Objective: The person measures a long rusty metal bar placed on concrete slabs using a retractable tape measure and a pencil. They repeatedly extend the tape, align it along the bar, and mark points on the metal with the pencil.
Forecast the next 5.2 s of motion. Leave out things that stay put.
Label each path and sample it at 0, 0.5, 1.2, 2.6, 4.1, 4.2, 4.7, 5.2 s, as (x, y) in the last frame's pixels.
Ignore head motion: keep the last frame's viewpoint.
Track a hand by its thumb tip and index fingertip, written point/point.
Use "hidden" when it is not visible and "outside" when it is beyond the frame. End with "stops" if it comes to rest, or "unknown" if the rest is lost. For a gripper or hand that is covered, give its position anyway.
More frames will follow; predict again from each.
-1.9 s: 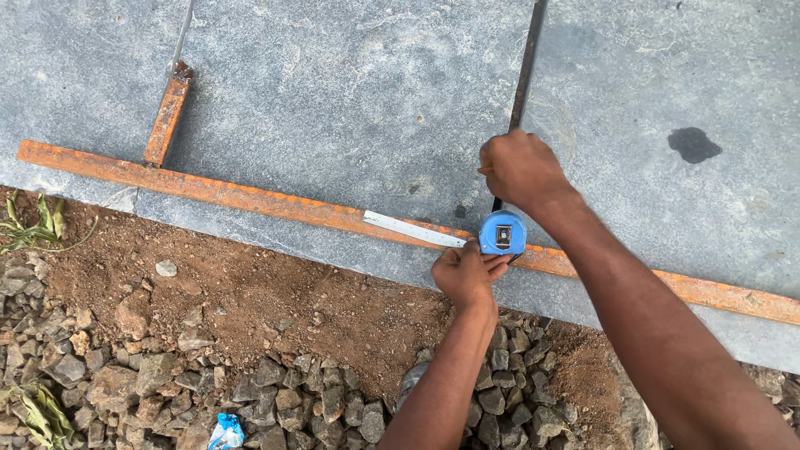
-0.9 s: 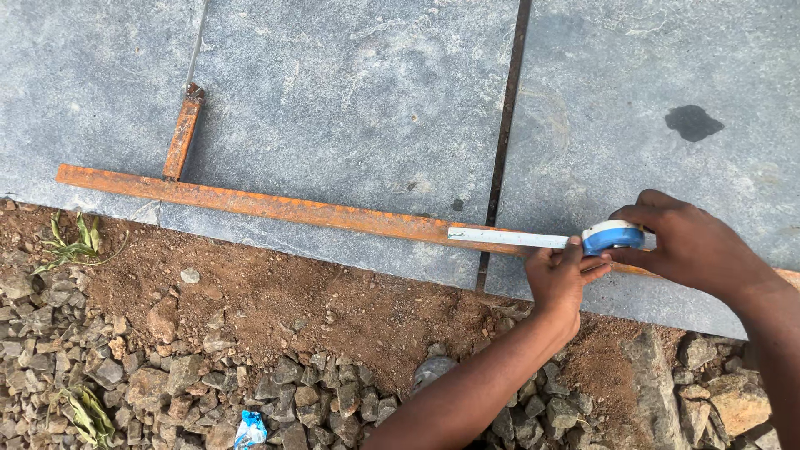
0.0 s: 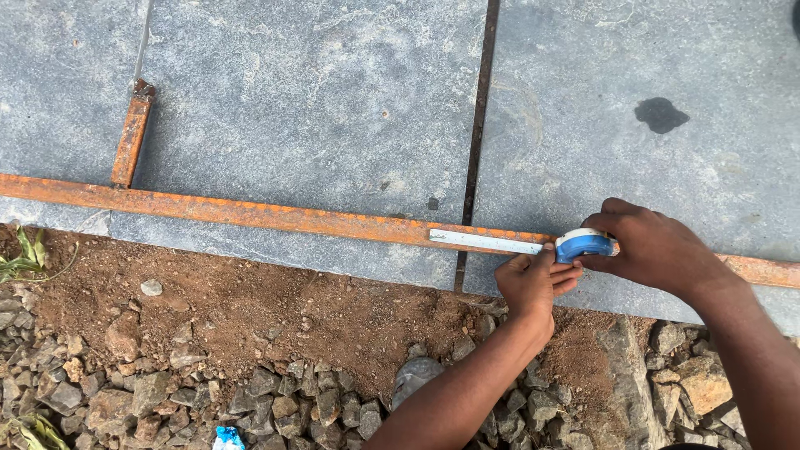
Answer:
blue and white tape measure: (582, 245) (568, 251) (550, 251) (578, 244) (514, 284) (503, 272) (496, 235) (497, 215)
long rusty metal bar: (400, 231) (400, 231) (400, 231) (400, 231) (377, 218) (374, 212) (367, 207) (367, 207)
small rusty marking piece: hidden (573, 218) (535, 234) (619, 193) hidden hidden hidden hidden
left hand: (548, 247)/(557, 259) (549, 247)/(559, 258) (551, 246)/(559, 256) (544, 246)/(555, 255) (472, 272)/(481, 284) (460, 265)/(469, 275) (464, 233)/(474, 237) (465, 220)/(475, 227)
right hand: (579, 267)/(586, 241) (567, 234)/(548, 207) (538, 239)/(525, 232) (611, 195)/(607, 188) (427, 253)/(452, 224) (417, 251)/(435, 220) (526, 184)/(523, 182) (518, 191)/(505, 175)

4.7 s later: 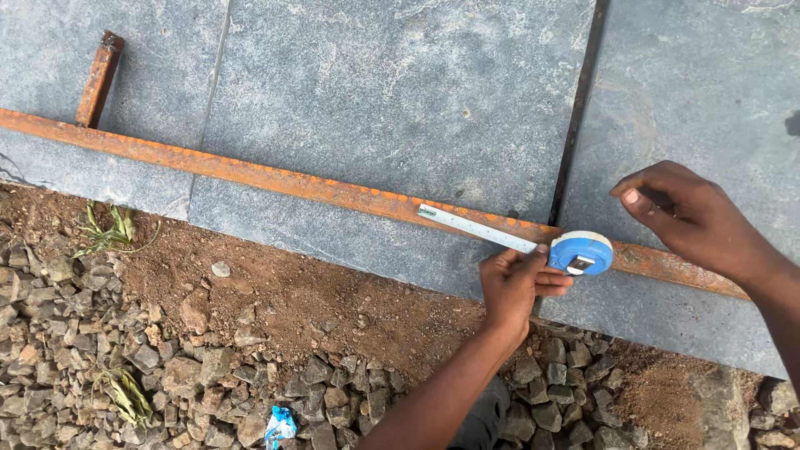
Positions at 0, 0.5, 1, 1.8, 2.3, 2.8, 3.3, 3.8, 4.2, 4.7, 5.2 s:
blue and white tape measure: (580, 254) (582, 231) (570, 242) (571, 245) (571, 243) (581, 238) (613, 274) (629, 305) (629, 306) (550, 263) (523, 267)
long rusty metal bar: (419, 210) (419, 210) (419, 210) (419, 210) (419, 210) (419, 210) (462, 219) (459, 221) (445, 255) (401, 237) (376, 237)
small rusty marking piece: hidden hidden (528, 213) (529, 211) (527, 210) (726, 185) hidden hidden hidden hidden hidden
left hand: (541, 247)/(553, 253) (543, 232)/(555, 241) (541, 230)/(549, 240) (541, 231)/(548, 243) (539, 234)/(548, 240) (544, 236)/(553, 247) (572, 266)/(579, 281) (584, 291)/(588, 303) (584, 291)/(589, 302) (505, 260)/(514, 271) (489, 259)/(497, 268)
right hand: (626, 201)/(620, 196) (620, 211)/(604, 190) (537, 214)/(525, 209) (534, 223)/(529, 218) (532, 228)/(535, 220) (727, 190)/(711, 160) (663, 305)/(677, 235) (668, 302)/(706, 274) (616, 308)/(622, 290) (517, 273)/(527, 249) (543, 308)/(551, 249)

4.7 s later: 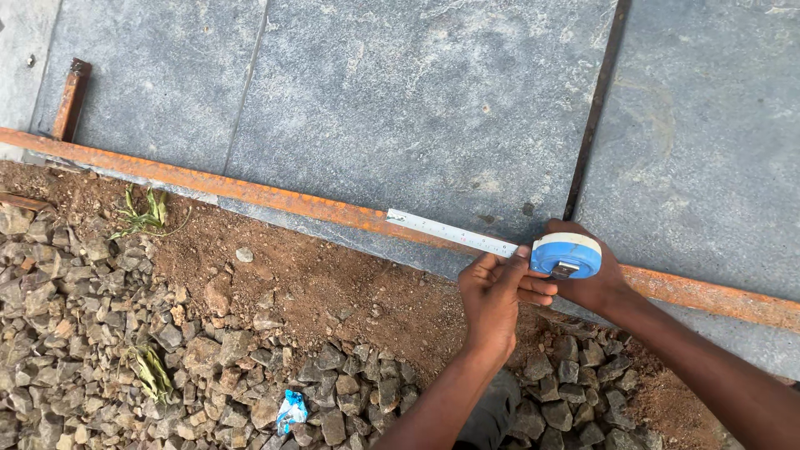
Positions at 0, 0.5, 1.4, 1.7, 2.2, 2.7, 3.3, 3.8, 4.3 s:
blue and white tape measure: (565, 256) (538, 263) (545, 252) (544, 255) (544, 267) (547, 266) (544, 271) (544, 273) (544, 266)
long rusty metal bar: (419, 229) (399, 223) (429, 234) stops
small rusty marking piece: hidden hidden hidden hidden hidden hidden (506, 234) (550, 241) (601, 249)
left hand: (520, 252)/(529, 264) (505, 254)/(512, 264) (511, 253)/(519, 266) (507, 257)/(518, 267) (512, 260)/(524, 284) (512, 258)/(529, 279) stops
right hand: (532, 270)/(543, 247) (557, 303)/(567, 246) (544, 273)/(555, 243) (548, 276)/(562, 249) (555, 290)/(564, 261) (515, 236)/(506, 217) (501, 241)/(495, 230) (508, 240)/(496, 234) (564, 275)/(556, 250)

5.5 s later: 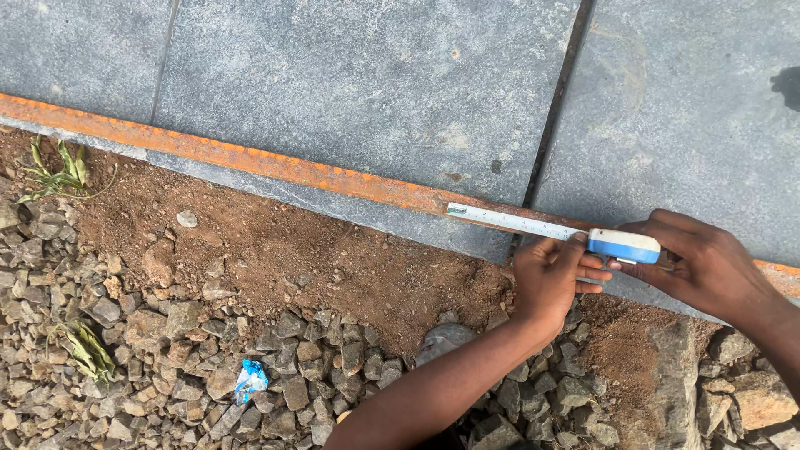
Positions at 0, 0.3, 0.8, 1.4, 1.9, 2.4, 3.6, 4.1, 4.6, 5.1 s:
blue and white tape measure: (622, 246) (630, 243) (613, 247) (590, 240) (571, 232) (593, 233) (573, 220) (599, 229) (593, 231) (581, 226)
left hand: (579, 239)/(590, 247) (586, 235)/(599, 243) (574, 239)/(578, 262) (556, 235)/(557, 257) (534, 232)/(532, 252) (548, 224)/(552, 244) (564, 216)/(570, 234) (564, 219)/(568, 239) stops
right hand: (623, 271)/(621, 235) (629, 270)/(628, 231) (617, 271)/(617, 239) (601, 264)/(607, 236) (584, 260)/(593, 237) (608, 260)/(616, 238) (585, 217)/(587, 208) (573, 208)/(563, 193) (569, 208)/(566, 197) (589, 183)/(587, 176)

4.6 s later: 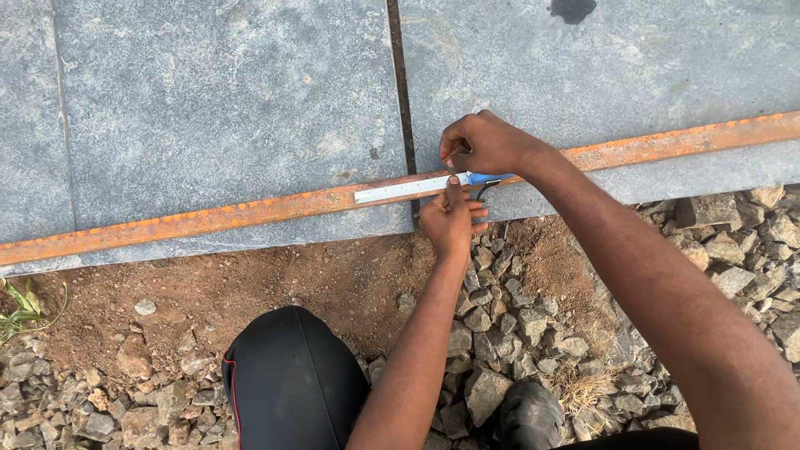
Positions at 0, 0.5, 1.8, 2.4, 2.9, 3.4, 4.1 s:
blue and white tape measure: (485, 177) (474, 178) (472, 174) (412, 188) hidden hidden hidden
long rusty metal bar: (381, 194) (381, 194) (381, 194) (381, 194) (395, 186) (393, 189) (322, 207)
small rusty marking piece: (452, 162) hidden hidden (520, 153) hidden hidden hidden
left hand: (455, 179)/(471, 194) (455, 181)/(470, 193) (437, 179)/(444, 184) (391, 143)/(408, 147) (363, 209)/(365, 177) (334, 204)/(344, 189) (269, 222)/(270, 200)
right hand: (453, 166)/(448, 158) (462, 140)/(458, 135) (473, 201)/(457, 174) (496, 143)/(510, 152) (529, 187)/(544, 155) (499, 197)/(513, 166) (414, 220)/(421, 183)

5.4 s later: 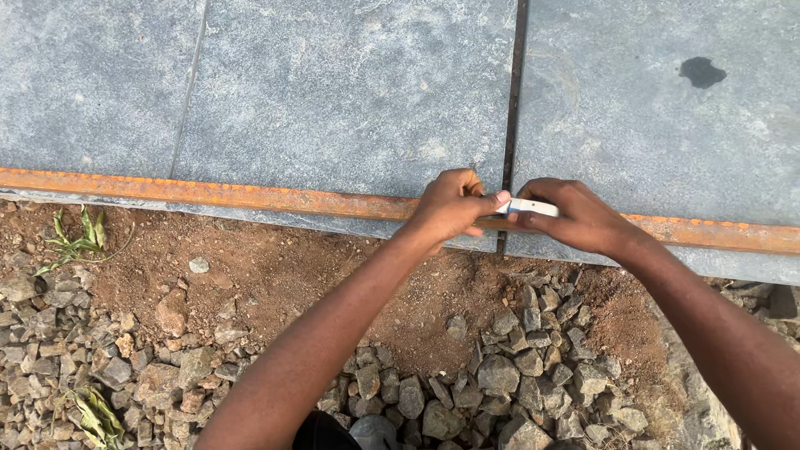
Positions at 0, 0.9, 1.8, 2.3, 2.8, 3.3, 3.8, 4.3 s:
blue and white tape measure: (528, 209) (659, 215) (673, 225) (679, 229) (660, 232) (662, 233) (675, 234) (668, 234)
small rusty marking piece: hidden hidden hidden hidden hidden hidden (548, 204) (517, 208)
left hand: (504, 199)/(481, 206) (563, 257)/(567, 228) (622, 245)/(626, 236) (629, 247)/(630, 242) (617, 255)/(621, 241) (616, 264)/(616, 234) (619, 266)/(617, 246) (620, 268)/(622, 238)
right hand: (520, 221)/(521, 213) (629, 225)/(647, 222) (652, 231)/(665, 230) (647, 231)/(669, 223) (638, 237)/(667, 229) (656, 203)/(665, 203) (548, 222)/(537, 191) (522, 215)/(505, 201)

